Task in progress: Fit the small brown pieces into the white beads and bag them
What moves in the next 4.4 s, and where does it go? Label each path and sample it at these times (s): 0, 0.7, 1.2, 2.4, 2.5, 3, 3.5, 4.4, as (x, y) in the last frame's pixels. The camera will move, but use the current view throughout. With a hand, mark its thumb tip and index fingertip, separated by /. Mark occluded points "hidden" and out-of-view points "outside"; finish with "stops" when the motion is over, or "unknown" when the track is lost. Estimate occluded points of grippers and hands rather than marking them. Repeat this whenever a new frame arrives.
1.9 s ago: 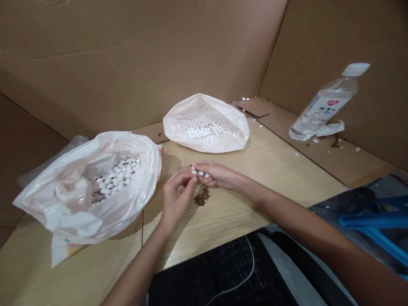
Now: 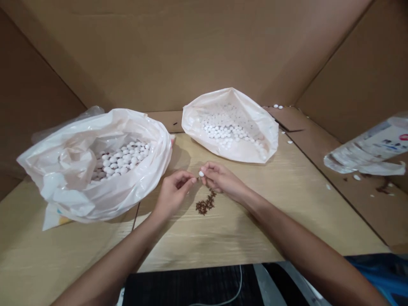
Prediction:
white bead: hidden hidden hidden (221, 170) (221, 172) (217, 180) (217, 182) hidden
left hand: (197, 179)/(196, 182) (196, 180)/(198, 185) (195, 180)/(197, 186) (205, 187)/(209, 191) (203, 184)/(206, 188) (203, 184)/(199, 179) (199, 180)/(199, 177) (202, 185)/(198, 176)
right hand: (199, 168)/(204, 175) (197, 170)/(203, 181) (196, 172)/(202, 184) (204, 168)/(206, 175) (205, 163)/(210, 175) (202, 169)/(209, 172) (200, 174)/(203, 179) (200, 178)/(203, 179)

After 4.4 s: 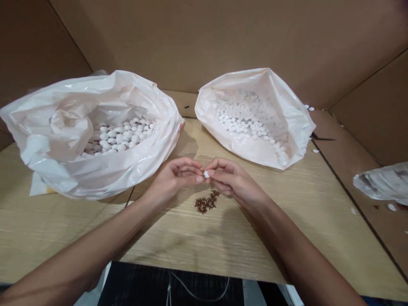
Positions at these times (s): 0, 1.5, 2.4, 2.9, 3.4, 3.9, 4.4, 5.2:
white bead: (207, 174) (207, 175) (219, 174) stops
white bead: hidden hidden (237, 167) (225, 166) (210, 171) stops
left hand: (206, 181)/(203, 170) (212, 181)/(204, 179) (212, 186)/(213, 190) (209, 175)/(205, 179) (208, 173)/(206, 179) (209, 174)/(207, 179) (211, 175)/(207, 179) (209, 173)/(205, 180)
right hand: (205, 172)/(208, 174) (205, 172)/(209, 177) (225, 159)/(224, 156) (219, 152)/(218, 168) (208, 165)/(211, 174) (206, 168)/(213, 176) (204, 169)/(213, 178) (207, 169)/(212, 174)

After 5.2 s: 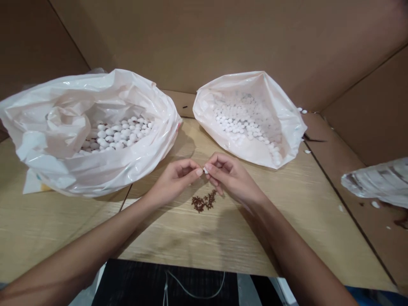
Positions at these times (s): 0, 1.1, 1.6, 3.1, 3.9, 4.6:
white bead: (206, 170) (216, 166) (216, 166) (216, 166) hidden hidden
left hand: (206, 171)/(202, 178) (203, 173)/(200, 180) (203, 175)/(200, 181) (208, 195)/(209, 202) (200, 179)/(201, 173) (202, 176)/(201, 176)
right hand: (204, 167)/(209, 173) (240, 146)/(234, 139) (244, 149)/(234, 148) (241, 143)/(237, 140) (212, 163)/(209, 160) (208, 167)/(204, 164)

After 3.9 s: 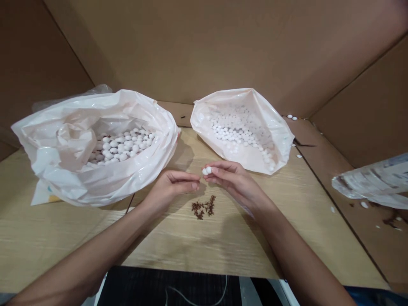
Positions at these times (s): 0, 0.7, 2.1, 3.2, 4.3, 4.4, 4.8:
white bead: (205, 172) (201, 176) (202, 176) (199, 179) (202, 176) stops
white bead: (209, 170) (205, 174) (206, 173) (202, 176) (205, 173) stops
left hand: (200, 186)/(200, 180) (201, 183)/(201, 183) (202, 184)/(200, 182) (202, 184)/(200, 185) (203, 205)/(206, 210) (204, 202)/(206, 208) (204, 190)/(201, 182)
right hand: (209, 171)/(207, 168) (207, 175)/(203, 172) (208, 174)/(204, 171) (201, 180)/(197, 177) (203, 177)/(201, 174) stops

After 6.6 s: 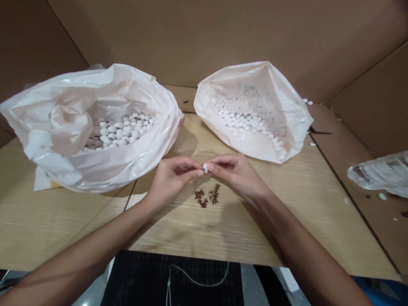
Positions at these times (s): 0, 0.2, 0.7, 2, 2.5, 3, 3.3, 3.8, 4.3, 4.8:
white bead: (206, 170) (206, 171) (206, 173) (211, 162) (214, 157) (206, 163) (200, 166) (200, 167) stops
white bead: (205, 167) (205, 167) (205, 169) (212, 159) (217, 156) (211, 163) (207, 168) (206, 169) (204, 166) (204, 165)
left hand: (206, 173)/(204, 172) (205, 173)/(204, 174) (206, 175)/(203, 175) (207, 173)/(205, 165) (206, 173)/(205, 162) (204, 174)/(213, 167) (201, 172)/(205, 165) (201, 172)/(203, 169) (202, 173)/(207, 165) (201, 173)/(206, 170)
right hand: (204, 169)/(200, 168) (204, 170)/(199, 167) (204, 172)/(198, 169) (212, 162)/(207, 158) (216, 158)/(212, 156) (205, 173)/(199, 167) (208, 172)/(200, 168) (209, 171)/(201, 173) (212, 166)/(201, 160) (252, 140)/(244, 133)

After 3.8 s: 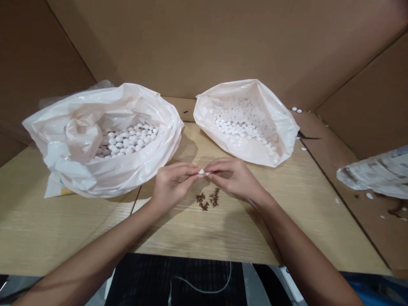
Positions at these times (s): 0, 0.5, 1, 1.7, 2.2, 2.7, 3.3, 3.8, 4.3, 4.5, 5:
white bead: hidden hidden hidden hidden hidden hidden hidden (228, 147) (205, 171) stops
left hand: (203, 176)/(204, 174) (203, 177)/(208, 170) (203, 177)/(206, 174) (204, 183)/(205, 178) (200, 194)/(210, 196) (204, 194)/(206, 203) (203, 192)/(203, 201) (203, 183)/(203, 188) (204, 181)/(204, 174) stops
right hand: (209, 175)/(202, 177) (212, 171)/(202, 165) (248, 146)/(240, 140) (242, 148)/(234, 145) (242, 148)/(234, 146) (241, 149)/(233, 146) (244, 147)/(237, 142) (227, 150)/(227, 146) (206, 173)/(205, 172) (205, 175)/(205, 173) (205, 175)/(202, 174)

